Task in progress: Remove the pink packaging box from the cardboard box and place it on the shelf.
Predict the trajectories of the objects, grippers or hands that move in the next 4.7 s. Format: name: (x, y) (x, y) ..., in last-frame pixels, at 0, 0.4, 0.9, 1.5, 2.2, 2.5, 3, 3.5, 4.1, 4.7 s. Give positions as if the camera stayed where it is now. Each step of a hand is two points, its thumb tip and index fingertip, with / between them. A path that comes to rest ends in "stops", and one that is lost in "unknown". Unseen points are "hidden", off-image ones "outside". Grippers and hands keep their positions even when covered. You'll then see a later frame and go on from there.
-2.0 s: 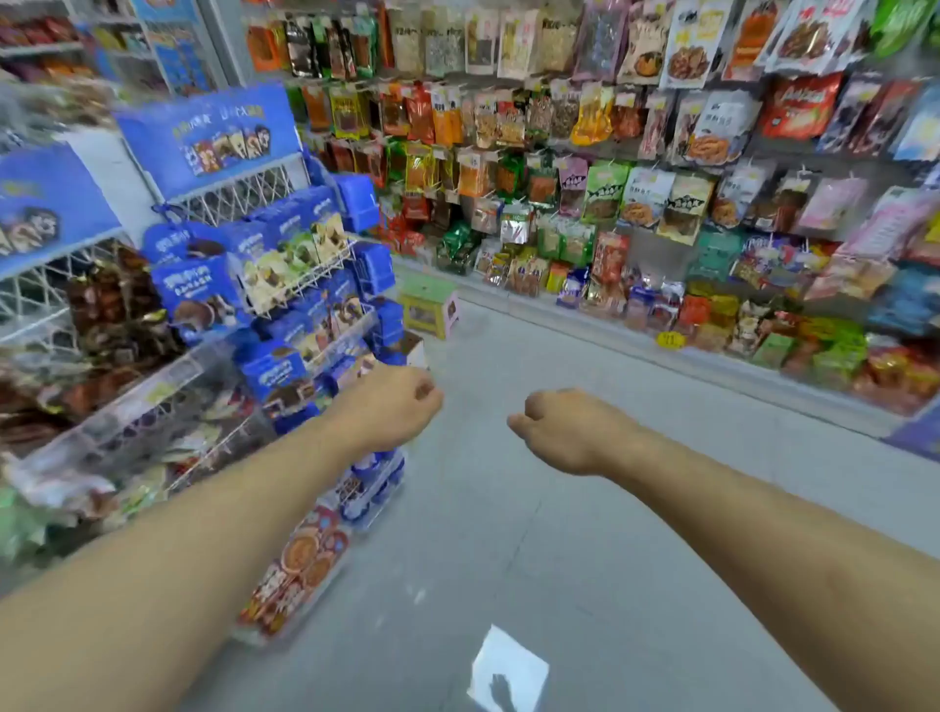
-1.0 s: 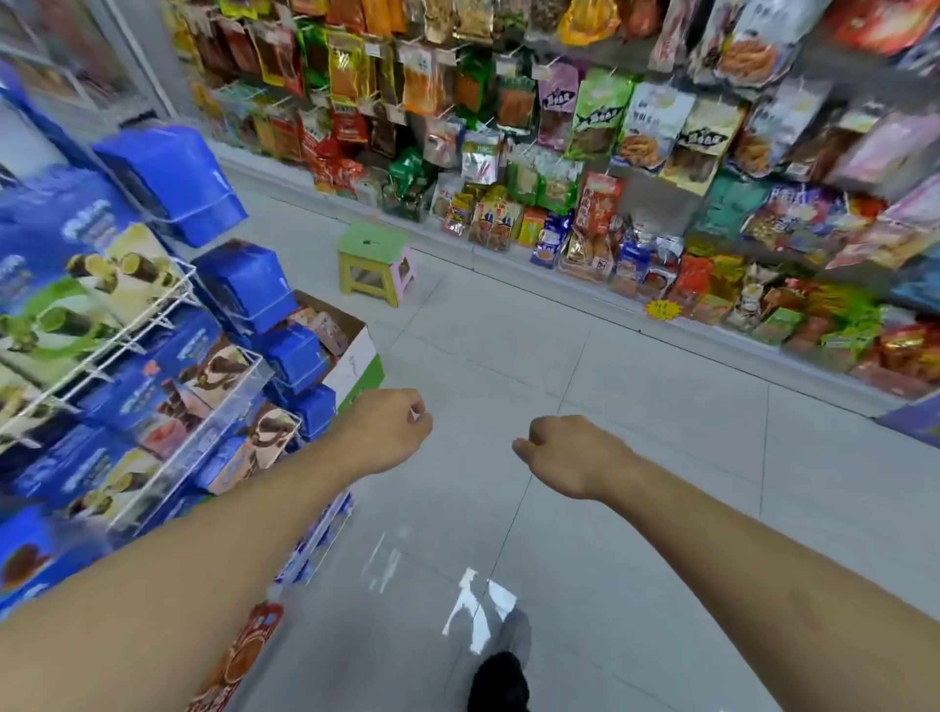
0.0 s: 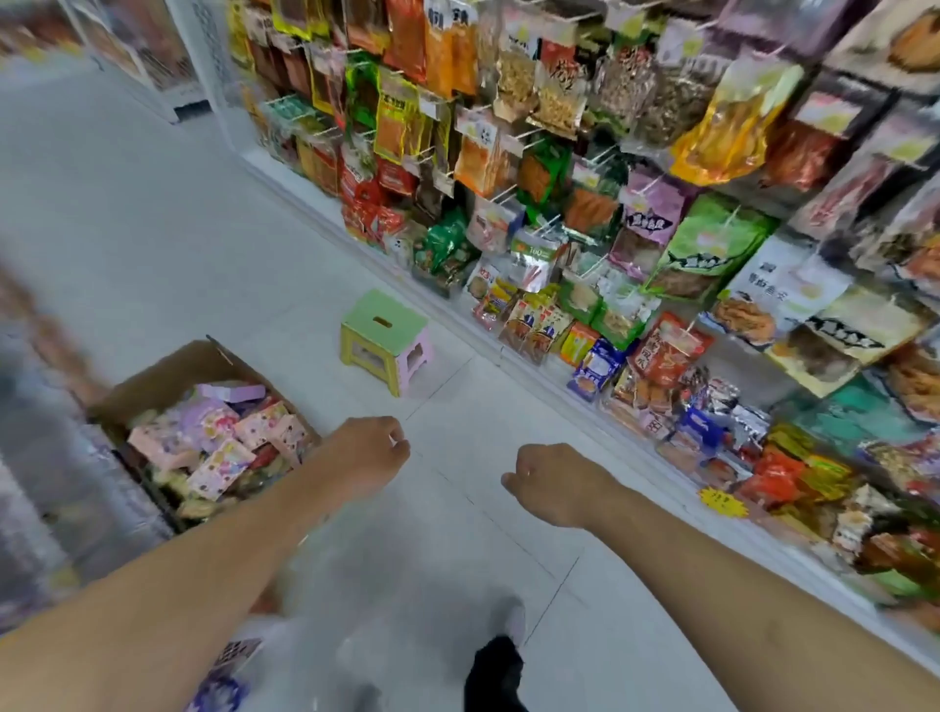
pink TALA'S candy box: (220, 468) (220, 468) (220, 468) (220, 468) (220, 468) (220, 468) (220, 468) (220, 433) (220, 450) hidden
left hand: (399, 442)/(400, 448) (365, 345)/(360, 362) (273, 266)/(277, 282) (173, 272)/(178, 285) (136, 367)/(139, 378) (190, 406)/(188, 418) (217, 437)/(195, 453) (233, 391)/(215, 405) (222, 408)/(202, 428) (228, 411)/(230, 422)
right hand: (504, 470)/(524, 481) (460, 327)/(474, 332) (343, 239)/(358, 246) (226, 220)/(239, 219) (113, 328)/(128, 329) (168, 386)/(170, 387) (188, 420)/(174, 431) (206, 400)/(185, 410) (188, 406)/(171, 415) (225, 384)/(218, 406)

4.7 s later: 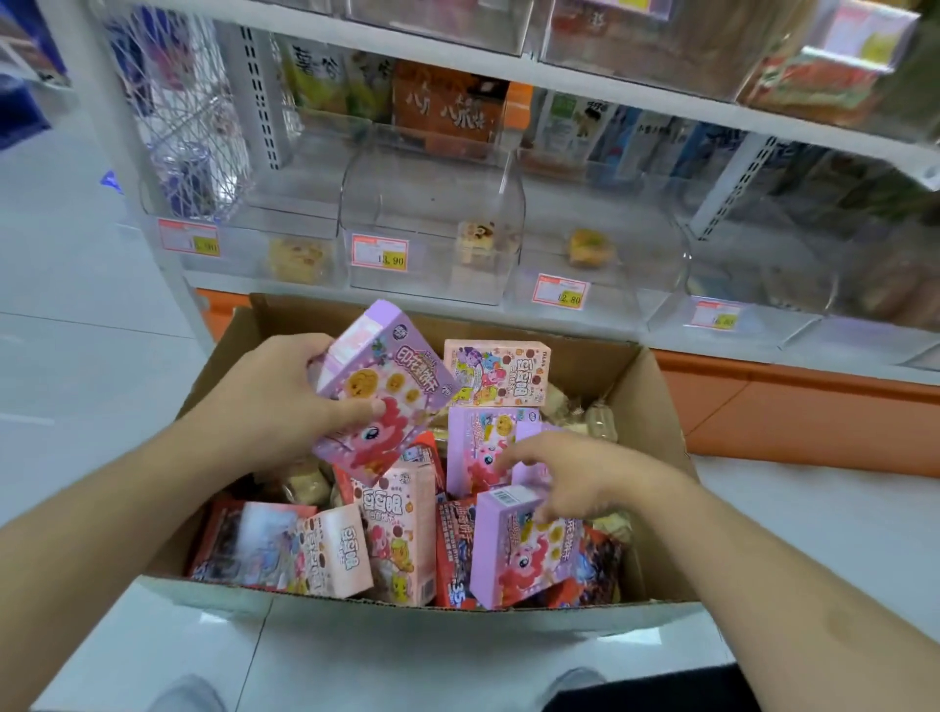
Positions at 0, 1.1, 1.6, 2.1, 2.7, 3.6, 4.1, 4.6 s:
purple pony biscuit box: (382, 389) (362, 318) (344, 306) outside outside hidden hidden hidden
purple pony biscuit box: (526, 545) (417, 406) (431, 346) (271, 32) outside outside outside outside
left hand: (387, 407)/(353, 389) (400, 378)/(377, 337) (403, 378)/(364, 276) (172, 59)/outside outside outside outside (354, 315)/(360, 279)
right hand: (541, 517)/(497, 470) (448, 380)/(511, 291) (455, 345)/(455, 318) (288, 39)/outside outside outside outside (438, 244)/(435, 201)

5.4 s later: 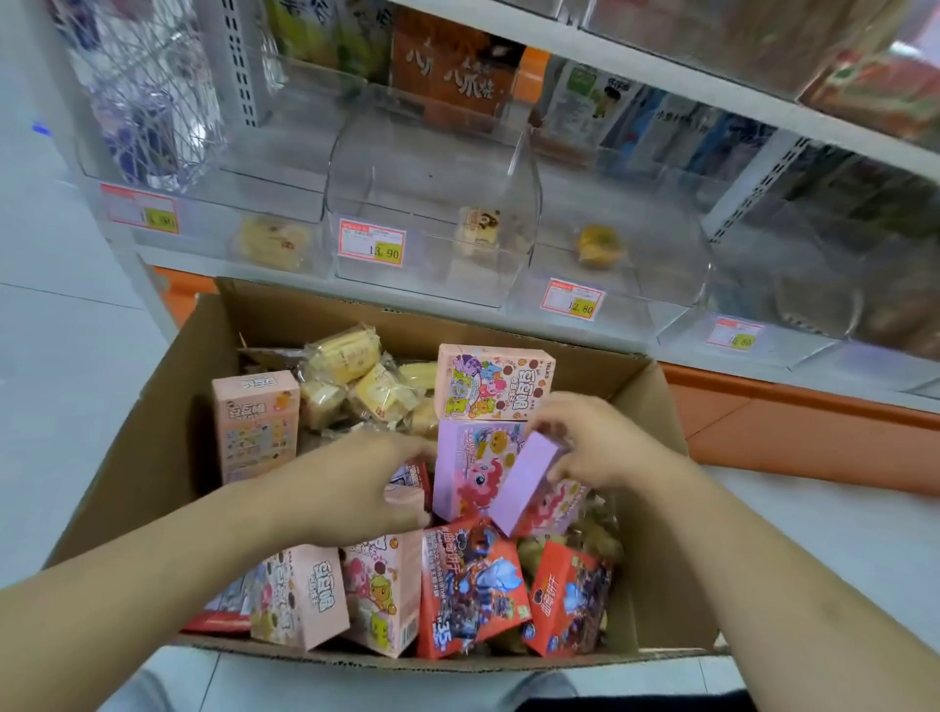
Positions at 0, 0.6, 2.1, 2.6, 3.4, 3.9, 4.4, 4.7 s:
purple pony biscuit box: (539, 489) (360, 408) (293, 287) (349, 259) (467, 135) outside outside outside
purple pony biscuit box: (476, 470) (484, 471) (423, 327) (432, 342) (450, 261) outside outside outside
left hand: (433, 509)/(452, 449) (360, 418)/(350, 398) (407, 354)/(348, 291) (338, 356)/(311, 220) (404, 283)/(377, 59) outside outside outside
right hand: (550, 484)/(528, 441) (509, 463)/(480, 415) (489, 345)/(477, 362) (470, 372)/(482, 287) (481, 295)/(534, 124) outside outside outside

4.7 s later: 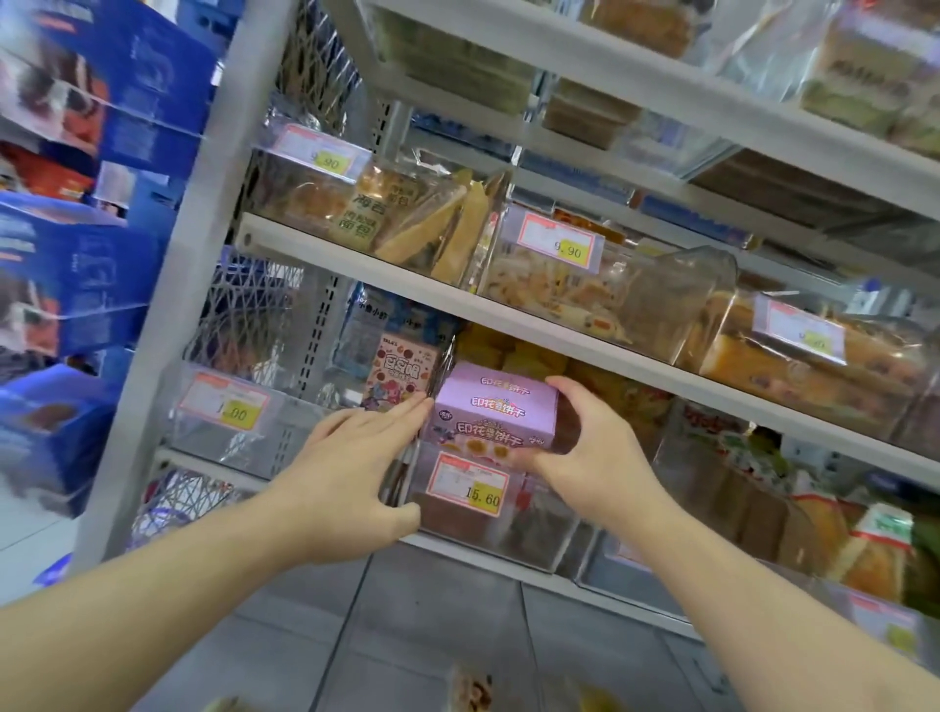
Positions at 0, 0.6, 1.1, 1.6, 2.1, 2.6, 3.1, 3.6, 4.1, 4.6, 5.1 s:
purple pony biscuit box: (492, 433) (478, 432) (470, 469) stops
left hand: (424, 494)/(435, 381) (420, 499)/(436, 385) (413, 603)/(419, 472) outside outside outside outside outside outside outside unknown
right hand: (511, 458)/(547, 377) (487, 438)/(511, 415) (537, 515)/(591, 443) outside outside outside unknown

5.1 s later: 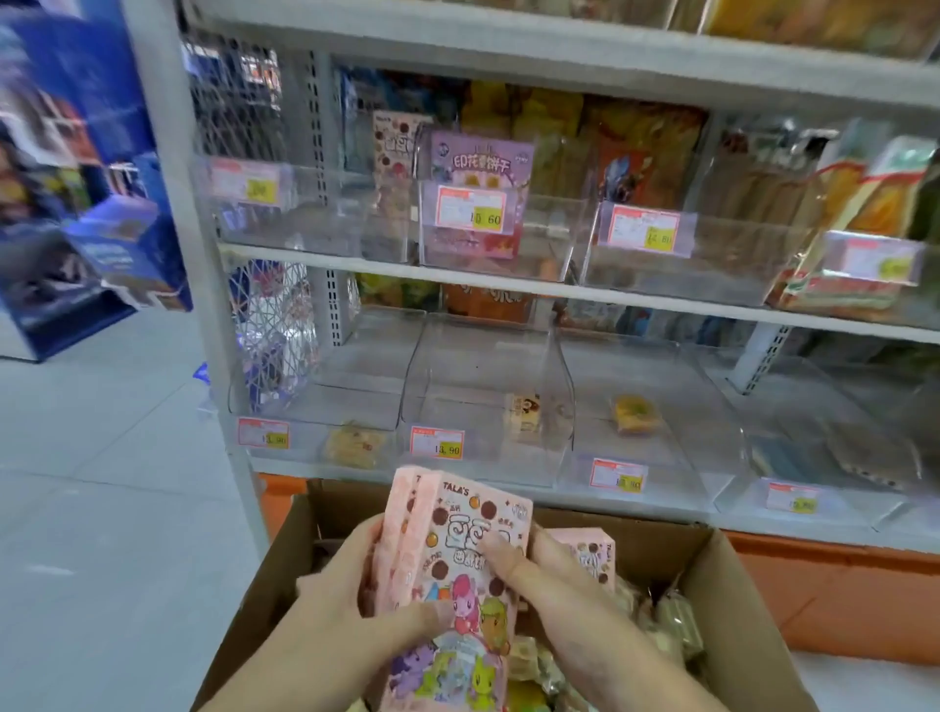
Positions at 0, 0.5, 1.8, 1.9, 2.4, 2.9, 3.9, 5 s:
pink TALA'S candy box: (394, 543) (384, 500) (337, 77) (349, 87) hidden hidden hidden hidden
pink TALA'S candy box: (463, 587) (446, 533) (339, 145) (340, 147) (378, 178) (382, 180) hidden hidden
pink TALA'S candy box: (585, 555) (585, 555) hidden hidden hidden hidden (557, 569) (275, 520)
right hand: (478, 543)/(472, 531) (449, 533)/(470, 473) (345, 149)/(358, 55) (346, 151)/(366, 76) (392, 145)/(399, 124) (391, 148)/(391, 111) (588, 609)/(604, 535) (350, 620)/(351, 544)

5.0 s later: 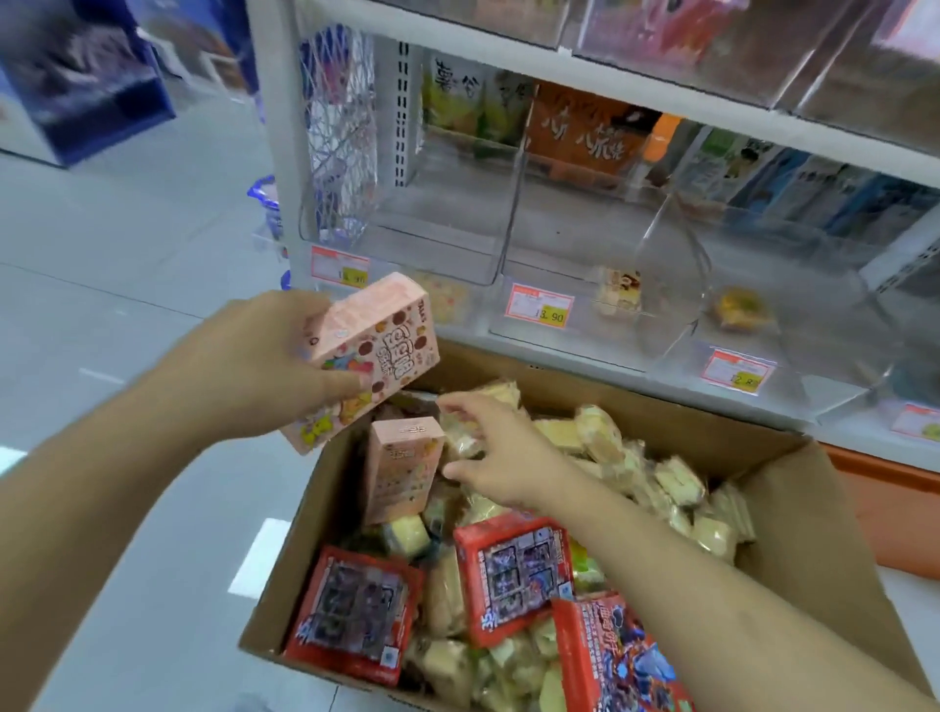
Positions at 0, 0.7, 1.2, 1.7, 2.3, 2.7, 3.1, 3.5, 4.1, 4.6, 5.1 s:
pink TALA'S candy box: (363, 360) (384, 319) (453, 343) (538, 373) (540, 349) (561, 373) (544, 321) outside outside outside outside
pink TALA'S candy box: (402, 468) (489, 434) (716, 358) (645, 334) (690, 418) (671, 442) (645, 392) outside outside outside outside
left hand: (364, 382)/(331, 355) (396, 316)/(370, 310) unknown
right hand: (443, 467)/(440, 396) (526, 426)/(518, 369) (728, 410)/(759, 332) (653, 392)/(681, 364) (748, 384)/(732, 322) (693, 353)/(679, 313) (673, 374)/(662, 294) outside outside outside outside

